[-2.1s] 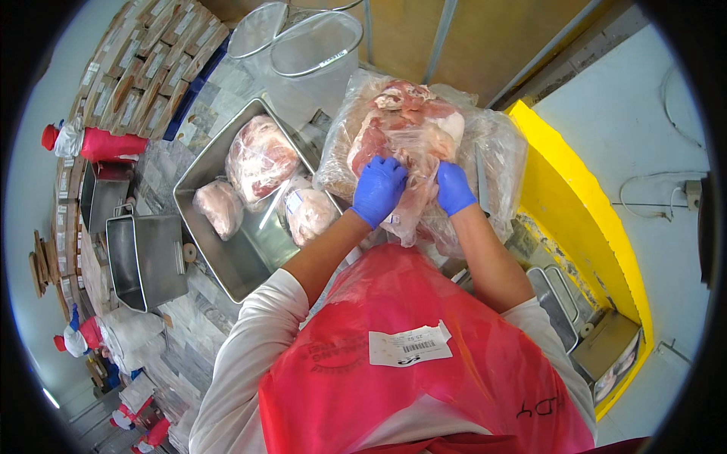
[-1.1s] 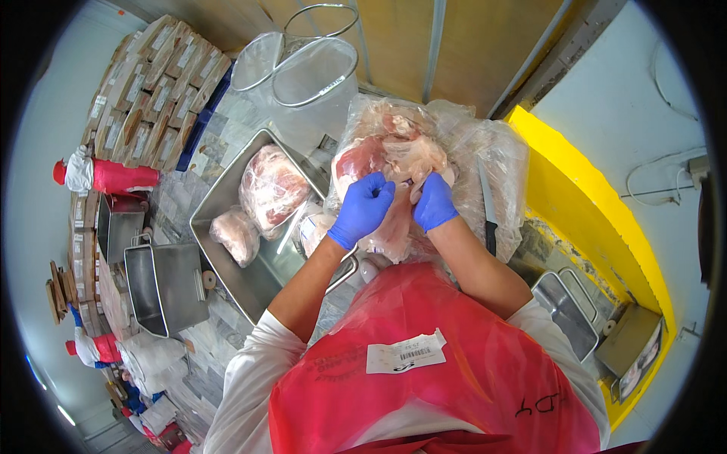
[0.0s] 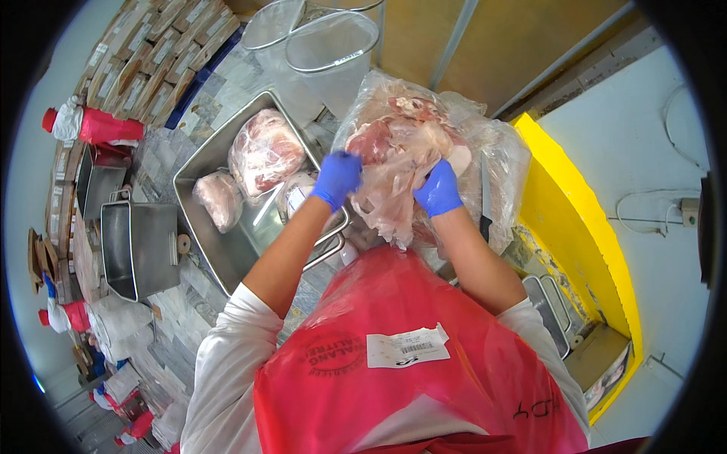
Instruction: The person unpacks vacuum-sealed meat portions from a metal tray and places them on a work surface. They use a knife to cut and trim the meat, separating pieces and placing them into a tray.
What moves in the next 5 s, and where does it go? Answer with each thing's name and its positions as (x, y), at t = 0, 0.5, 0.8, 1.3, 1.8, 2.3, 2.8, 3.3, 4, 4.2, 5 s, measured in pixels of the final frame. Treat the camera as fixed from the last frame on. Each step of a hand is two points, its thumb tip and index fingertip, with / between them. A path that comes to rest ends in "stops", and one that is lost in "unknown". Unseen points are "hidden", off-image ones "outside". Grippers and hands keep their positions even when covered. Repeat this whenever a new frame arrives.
large raw pork cut: (408, 142) (422, 142) (419, 143) (416, 145) (419, 147) (423, 153) (422, 153) (424, 147) (416, 140) stops
clear plastic vacuum bag: (395, 187) (409, 195) (412, 194) (445, 181) (452, 199) (453, 130) (449, 132) (447, 126) (440, 135) (437, 136) (411, 134)
left hand: (367, 160)/(366, 171) (389, 194)/(380, 203) (380, 231)/(376, 230) (458, 192)/(456, 193) (448, 179)/(458, 136) (434, 141)/(429, 136) (429, 132)/(430, 128) (415, 106)/(413, 110) (414, 170)/(399, 150) (402, 166)/(390, 156) (376, 144)/(370, 139)
right hand: (426, 154)/(422, 147) (432, 167)/(424, 161) (430, 181)/(423, 175) (469, 151)/(459, 145) (469, 172)/(471, 162) (470, 163)/(488, 148) (419, 182)/(440, 164) (419, 187)/(435, 169) (418, 181)/(427, 159) (409, 182)/(420, 160) (422, 181)/(425, 163)

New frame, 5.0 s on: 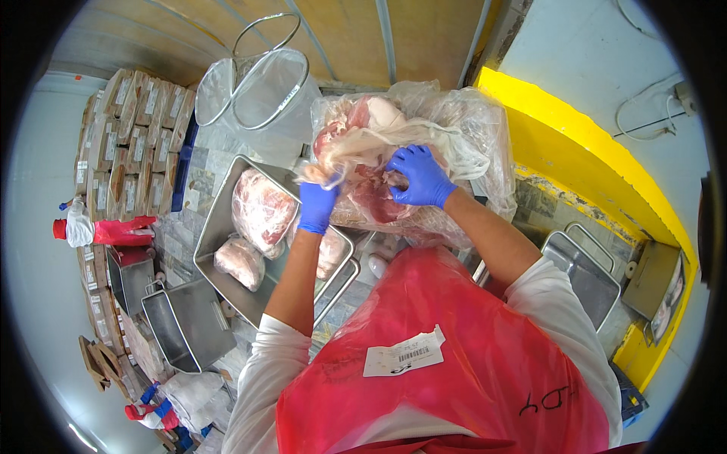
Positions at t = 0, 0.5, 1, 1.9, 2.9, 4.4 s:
clear plastic vacuum bag: (369, 148) (363, 133) (372, 122) (360, 121) (366, 120) (369, 117)
black-handled knife: (477, 206) (477, 206) (477, 206) (477, 206) (507, 223) (459, 201)
left hand: (340, 173)/(334, 169) (336, 137)/(332, 134) (356, 122)/(348, 116) (351, 131)/(340, 126) (354, 129)/(339, 129) (353, 122)/(346, 123)
right hand: (396, 190)/(392, 171) (383, 183)/(390, 165) (346, 153)/(356, 170) (475, 157)/(482, 150) (542, 264)/(549, 248) (501, 234)/(492, 215)

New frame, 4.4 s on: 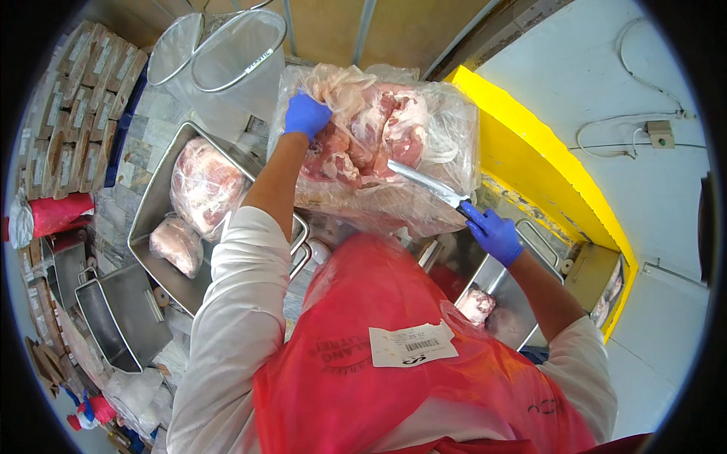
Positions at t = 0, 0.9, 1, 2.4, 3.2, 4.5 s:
clear plastic vacuum bag: (343, 93) (370, 65) (374, 65) (439, 70) outside hidden
black-handled knife: (437, 188) (455, 199) (453, 197) (423, 188) stops
left hand: (327, 95)/(316, 96) (362, 64)/(363, 49) (370, 64)/(369, 46) (430, 103)/(435, 71) unknown
right hand: (469, 224)/(463, 205) (462, 250)/(477, 232) (460, 247)/(475, 229) (479, 54)/(462, 47) (488, 198)/(483, 191) (424, 187)/(444, 163)

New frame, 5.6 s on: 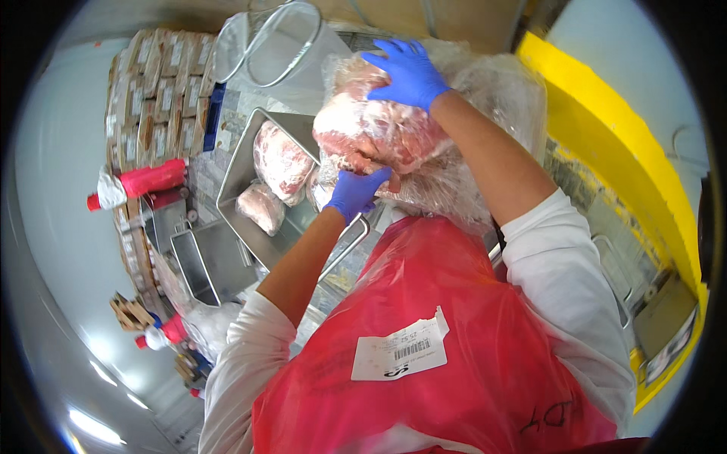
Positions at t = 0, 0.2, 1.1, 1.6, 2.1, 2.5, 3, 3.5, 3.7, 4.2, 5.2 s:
black-handled knife: hidden hidden (455, 227) (419, 226) (456, 202) (466, 211) (474, 237) (490, 241) (493, 253) (453, 233) (451, 235)
small clear plastic scrap: hidden hidden hidden (368, 149) (377, 152) (343, 108) (398, 104) (241, 38) hidden hidden hidden
left hand: (387, 172)/(376, 177) (386, 178)/(382, 190) (383, 162)/(361, 152) (371, 148)/(364, 160) (373, 150)/(379, 154) (355, 119)/(364, 116) (395, 106)/(398, 102) (246, 62)/(242, 57) (271, 62)/(263, 60) (361, 162)/(316, 132) (360, 150)/(325, 120)
right hand: (373, 90)/(371, 58) (425, 100)/(438, 77) (499, 254)/(506, 241) (477, 256)/(475, 243) (514, 212)/(514, 206) (508, 212)/(508, 207) (507, 247)/(507, 236) (513, 266)/(516, 254) (508, 274)/(511, 262) (491, 256)/(493, 245) (477, 251)/(491, 235)

